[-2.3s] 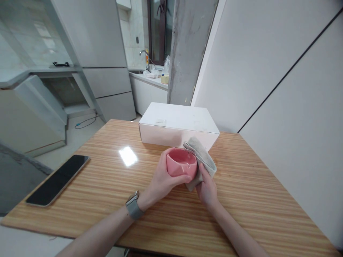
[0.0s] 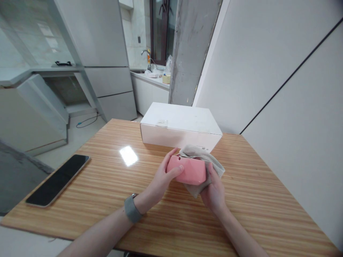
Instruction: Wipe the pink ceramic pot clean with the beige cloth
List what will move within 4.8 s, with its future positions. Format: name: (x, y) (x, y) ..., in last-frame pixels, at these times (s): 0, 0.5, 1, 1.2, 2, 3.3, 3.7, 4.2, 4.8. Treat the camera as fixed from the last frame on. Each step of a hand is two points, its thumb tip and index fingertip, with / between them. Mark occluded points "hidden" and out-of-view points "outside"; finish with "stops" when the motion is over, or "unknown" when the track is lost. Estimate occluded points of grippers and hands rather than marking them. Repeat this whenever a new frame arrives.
pink ceramic pot: (187, 170) (182, 168) (191, 168) (191, 168) (185, 165) (193, 170) (198, 179) (190, 168) (195, 183)
beige cloth: (206, 163) (197, 166) (211, 166) (213, 165) (205, 163) (208, 158) (207, 157) (208, 160) (202, 158)
left hand: (183, 166)/(177, 149) (191, 176)/(177, 149) (184, 166)/(183, 151) (186, 169)/(186, 151) (189, 172)/(177, 150) (178, 159)/(181, 162) (182, 169)/(189, 170) (188, 174)/(179, 159) (187, 173)/(190, 173)
right hand: (209, 160)/(196, 157) (200, 168)/(191, 162) (215, 161)/(205, 154) (217, 162)/(205, 156) (203, 164)/(196, 157) (211, 158)/(204, 155) (215, 156)/(208, 157) (211, 159)/(205, 156) (210, 157)/(203, 158)

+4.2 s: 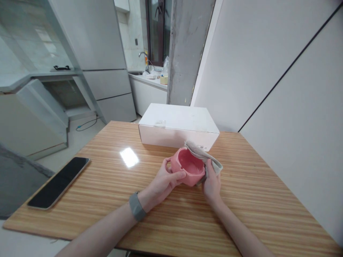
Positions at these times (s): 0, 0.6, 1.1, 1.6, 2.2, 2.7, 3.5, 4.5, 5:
pink ceramic pot: (188, 166) (193, 180) (188, 165) (191, 174) (187, 168) (188, 171) (189, 173) (188, 171) (187, 174)
left hand: (186, 172)/(177, 158) (185, 171)/(188, 172) (185, 168)/(179, 159) (182, 164)/(185, 163) (184, 168)/(178, 158) (191, 187)/(184, 156) (191, 185)/(185, 157) (193, 193)/(181, 148) (190, 189)/(184, 156)
right hand: (209, 157)/(202, 154) (207, 155)/(201, 156) (211, 158)/(205, 154) (208, 153)/(202, 153) (211, 160)/(204, 153) (220, 153)/(210, 148) (207, 156)/(194, 154) (200, 158)/(189, 155) (204, 160)/(192, 155)

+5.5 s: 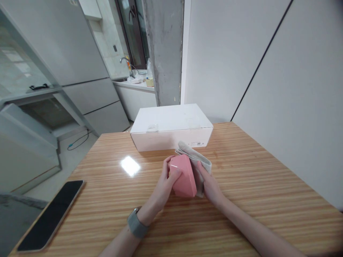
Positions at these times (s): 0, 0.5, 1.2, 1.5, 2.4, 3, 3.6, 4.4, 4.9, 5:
pink ceramic pot: (183, 176) (191, 174) (188, 175) (194, 179) (190, 171) (187, 173) (189, 170) stops
beige cloth: (201, 157) (201, 156) (202, 160) (201, 156) (204, 159) (201, 165) (204, 162) (204, 162) (203, 159) (204, 159)
left hand: (181, 168)/(176, 156) (199, 192)/(184, 158) (188, 176)/(176, 154) (202, 194)/(182, 158) (200, 191)/(177, 153) (188, 177)/(174, 155) (199, 191)/(178, 154) (201, 193)/(178, 154) (199, 190)/(176, 153) (203, 194)/(176, 151)

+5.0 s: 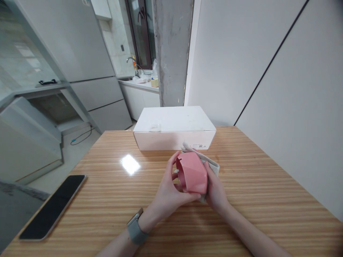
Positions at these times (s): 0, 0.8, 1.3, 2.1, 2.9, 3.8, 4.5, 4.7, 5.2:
pink ceramic pot: (192, 173) (191, 170) (186, 169) (183, 165) (180, 169) (172, 166) (170, 159) (169, 159) (167, 158)
beige cloth: (205, 161) (207, 166) (203, 171) (201, 172) (198, 172) (193, 170) (204, 162) (203, 161) (200, 165)
left hand: (203, 197)/(178, 152) (199, 191)/(176, 155) (189, 177)/(170, 153) (188, 176)/(174, 154) (183, 170)/(177, 154) (161, 155)/(185, 161) (154, 151)/(171, 148) (155, 152)/(170, 147) (153, 151)/(166, 145)
right hand: (204, 159)/(192, 151) (205, 162)/(195, 152) (202, 169)/(192, 156) (201, 171)/(190, 158) (197, 172)/(187, 159) (202, 185)/(184, 170) (214, 156)/(209, 149) (214, 156)/(209, 150) (205, 156)/(202, 152)

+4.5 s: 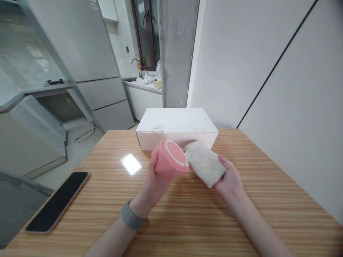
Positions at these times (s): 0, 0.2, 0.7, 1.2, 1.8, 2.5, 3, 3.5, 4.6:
pink ceramic pot: (171, 159) (170, 159) (169, 158) (160, 154) (171, 160) (179, 167) (174, 165) (187, 171) (181, 164)
beige cloth: (205, 163) (204, 163) (201, 166) (186, 174) (201, 160) (199, 167) (201, 164) (200, 158) (199, 171)
left hand: (156, 151)/(172, 148) (157, 151)/(172, 147) (155, 151)/(168, 146) (144, 149)/(158, 142) (170, 160)/(169, 150) (188, 175)/(173, 152) (170, 158)/(178, 156) (198, 188)/(179, 154) (188, 180)/(172, 148)
right hand: (215, 157)/(211, 151) (216, 158)/(211, 152) (207, 158)/(203, 153) (193, 165)/(184, 161) (209, 156)/(205, 151) (199, 168)/(189, 162) (210, 157)/(205, 153) (202, 161)/(189, 158) (201, 159)/(191, 159)

